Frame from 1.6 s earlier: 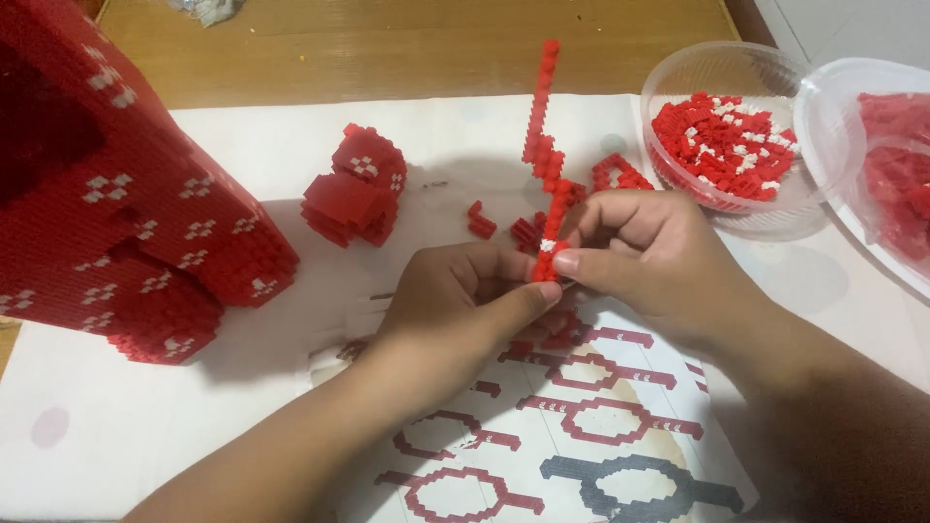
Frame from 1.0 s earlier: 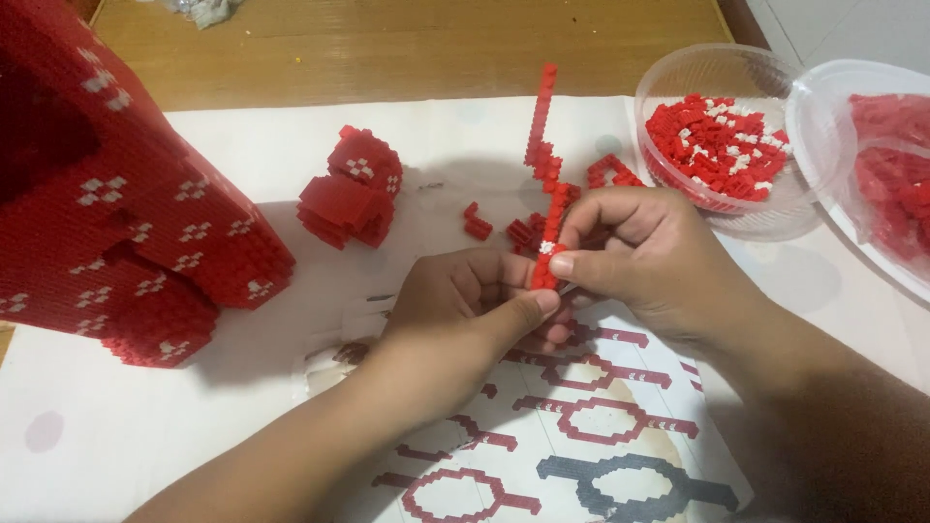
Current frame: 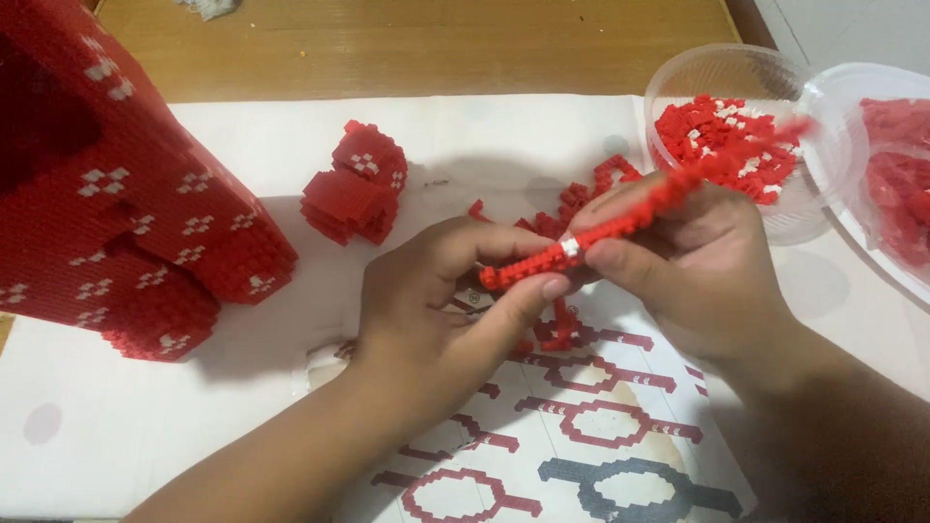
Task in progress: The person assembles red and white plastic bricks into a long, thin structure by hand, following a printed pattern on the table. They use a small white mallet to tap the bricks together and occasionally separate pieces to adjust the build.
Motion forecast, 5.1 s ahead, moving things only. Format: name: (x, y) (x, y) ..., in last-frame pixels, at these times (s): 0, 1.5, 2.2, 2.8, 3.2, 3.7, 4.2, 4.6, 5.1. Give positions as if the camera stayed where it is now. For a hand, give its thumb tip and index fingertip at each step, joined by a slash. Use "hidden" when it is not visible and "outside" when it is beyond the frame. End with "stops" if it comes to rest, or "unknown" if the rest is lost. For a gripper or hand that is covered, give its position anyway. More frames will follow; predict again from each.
long red brick strip with a white band: (639, 215) (663, 240) (655, 290) (643, 208) (650, 233) (585, 310) (562, 290) (556, 289) (548, 290)
left hand: (559, 279)/(550, 254) (564, 301)/(556, 273) (565, 318)/(565, 278) (549, 268)/(562, 250) (549, 268)/(568, 265) (495, 255)/(506, 262) (544, 254)/(537, 262) (538, 258)/(533, 252) (539, 255)/(532, 260)
right hand: (588, 252)/(585, 235) (609, 277)/(608, 243) (591, 326)/(600, 279) (614, 234)/(607, 227) (597, 258)/(584, 244) (570, 283)/(541, 265) (560, 275)/(570, 261) (551, 270)/(566, 267) (549, 265)/(538, 260)

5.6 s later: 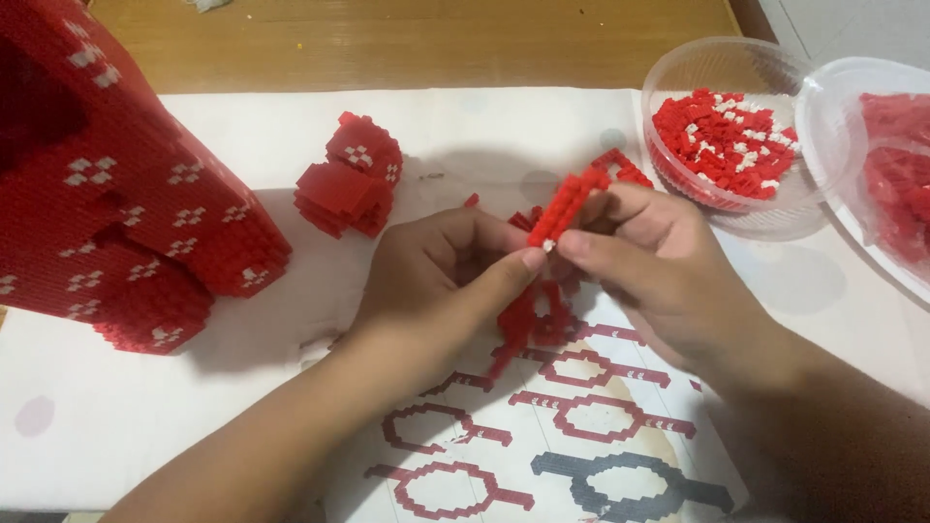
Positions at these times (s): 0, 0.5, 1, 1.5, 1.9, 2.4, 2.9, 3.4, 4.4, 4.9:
long red brick strip with a white band: (535, 269) (547, 245) (500, 176) (508, 195) (517, 191) (516, 201) (511, 190) (556, 159) (596, 190) (610, 201)
left hand: (535, 253)/(534, 264) (535, 265)/(526, 273) (527, 226)/(542, 205) (524, 249)/(526, 237) (531, 248)/(529, 256) (524, 250)/(527, 277) (524, 244)/(532, 269) (544, 267)/(545, 251) (545, 282)/(558, 278) (546, 291)/(540, 307)
right hand: (565, 242)/(554, 230) (564, 239)/(550, 228) (587, 202)/(572, 197) (539, 254)/(541, 254) (547, 254)/(551, 249) (540, 257)/(544, 259) (539, 249)/(545, 251) (576, 234)/(570, 231) (577, 243)/(571, 243) (563, 252)/(560, 266)

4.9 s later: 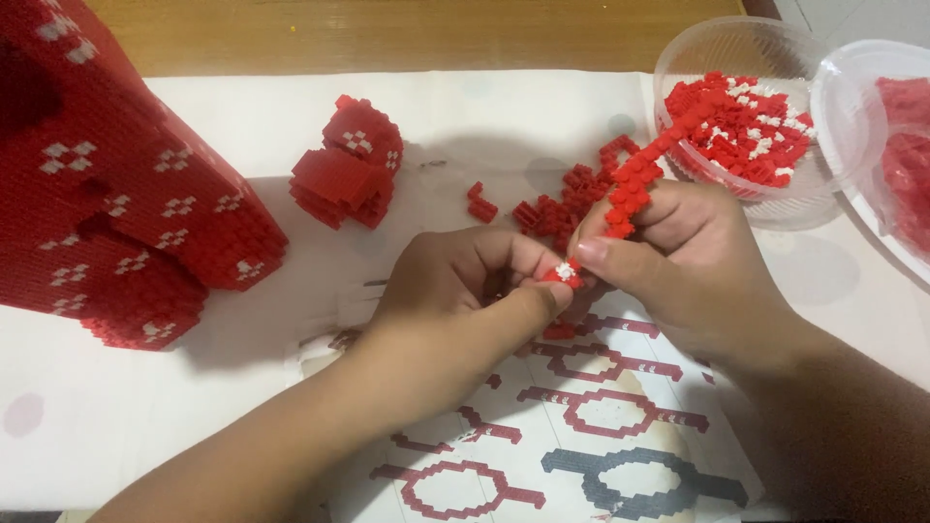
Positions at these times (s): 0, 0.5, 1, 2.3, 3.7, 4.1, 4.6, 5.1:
long red brick strip with a white band: (631, 192) (492, 101) (461, 89) (556, 153) (571, 175) stops
left hand: (562, 286)/(556, 304) (489, 189)/(502, 170) (469, 170)/(478, 165) (546, 251)/(543, 233) (559, 274)/(551, 244) (561, 276)/(552, 246) (561, 278)/(554, 242) (563, 279)/(552, 238)
right hand: (579, 246)/(576, 260) (573, 261)/(577, 269) (575, 223)/(563, 212) (590, 228)/(590, 202) (584, 234)/(595, 169) (581, 236)/(597, 177) (580, 240)/(606, 193) (583, 242)/(618, 199)

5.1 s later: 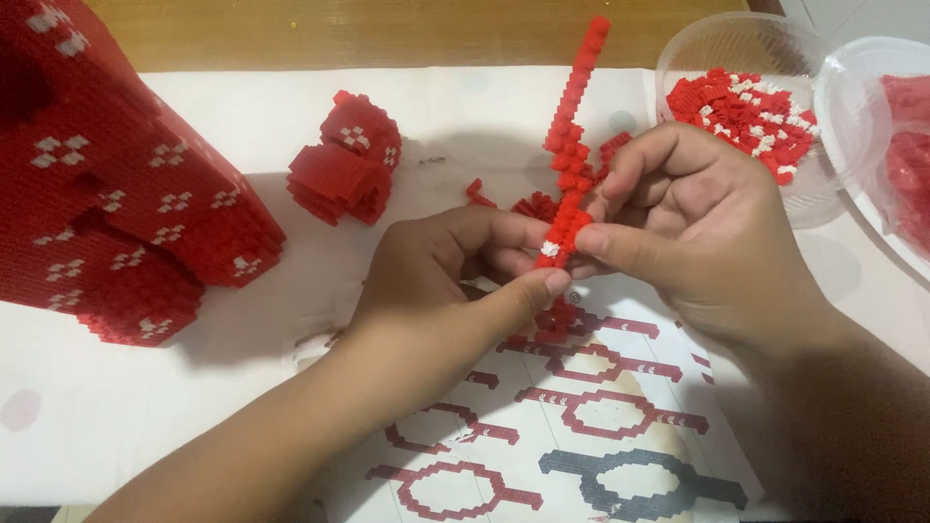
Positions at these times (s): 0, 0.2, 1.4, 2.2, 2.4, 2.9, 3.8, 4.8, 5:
left hand: (559, 279)/(549, 237) (560, 280)/(560, 232) (551, 272)/(546, 245) (553, 272)/(545, 243) (551, 270)/(544, 241) (552, 270)/(543, 242) (546, 272)/(548, 249) (553, 281)/(548, 253) (552, 282)/(547, 259)
right hand: (580, 241)/(616, 197) (580, 238)/(613, 197) (570, 233)/(568, 225) stops

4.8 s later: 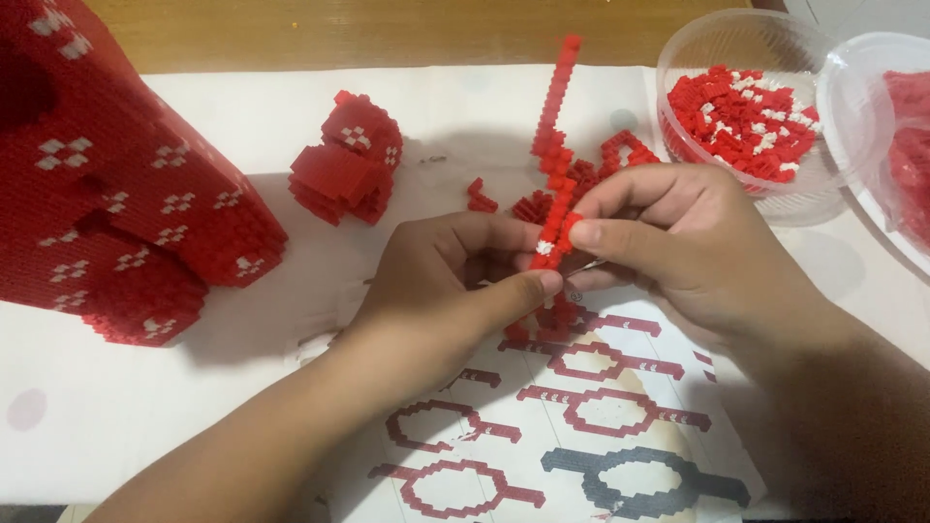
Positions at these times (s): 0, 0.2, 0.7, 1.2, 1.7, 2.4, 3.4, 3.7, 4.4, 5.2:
left hand: (554, 279)/(549, 251) (553, 280)/(548, 257) (551, 278)/(549, 249) (552, 280)/(542, 247) (553, 287)/(549, 262) (547, 276)/(558, 219) (552, 284)/(556, 246) (545, 261)/(548, 229) (540, 263)/(545, 226) (543, 275)/(542, 232)
right hand: (572, 231)/(570, 232) (573, 232)/(570, 230) (572, 229)/(569, 225) (571, 228)/(569, 223) (569, 235)/(572, 230) (567, 230)/(573, 224) (568, 248)/(577, 239) (566, 239)/(573, 228) (562, 237)/(570, 229) (558, 245)/(572, 246)

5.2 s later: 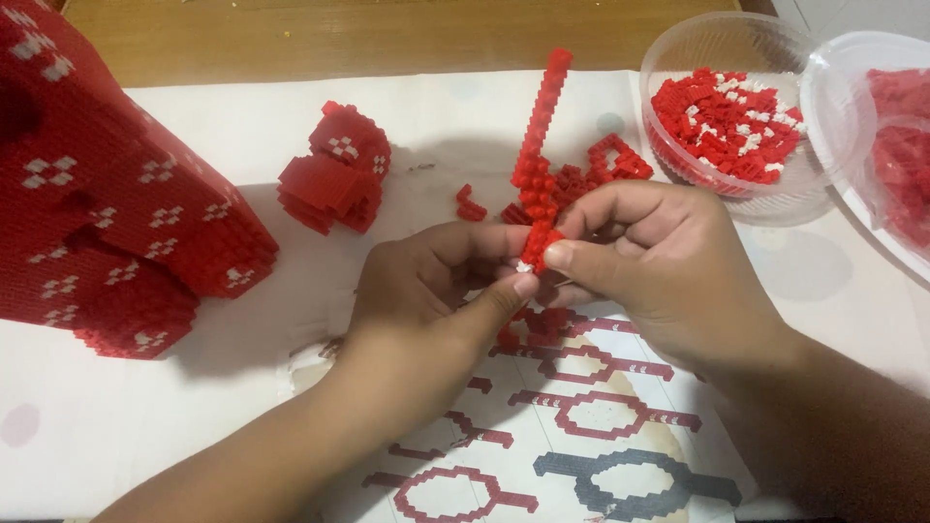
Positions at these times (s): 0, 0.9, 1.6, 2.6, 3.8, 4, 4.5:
long red brick strip with a white band: (536, 192) (541, 179) (619, 244) (611, 263) (546, 436) (564, 447) (561, 412)
small red brick ring: (530, 320) (530, 320) (530, 320) (530, 320) (813, 370) (891, 483) (891, 483)
left hand: (531, 280)/(530, 238) (529, 268)/(531, 205) (533, 276)/(535, 236) (549, 319)/(536, 300) (513, 402)/(420, 421) (507, 279)/(459, 335) (525, 304)/(470, 355)
right hand: (545, 251)/(559, 251) (561, 239)/(550, 202) (560, 274)/(563, 243) (564, 316)/(557, 289) (795, 338)/(791, 343) (745, 389)/(727, 348) (585, 426)/(567, 360)

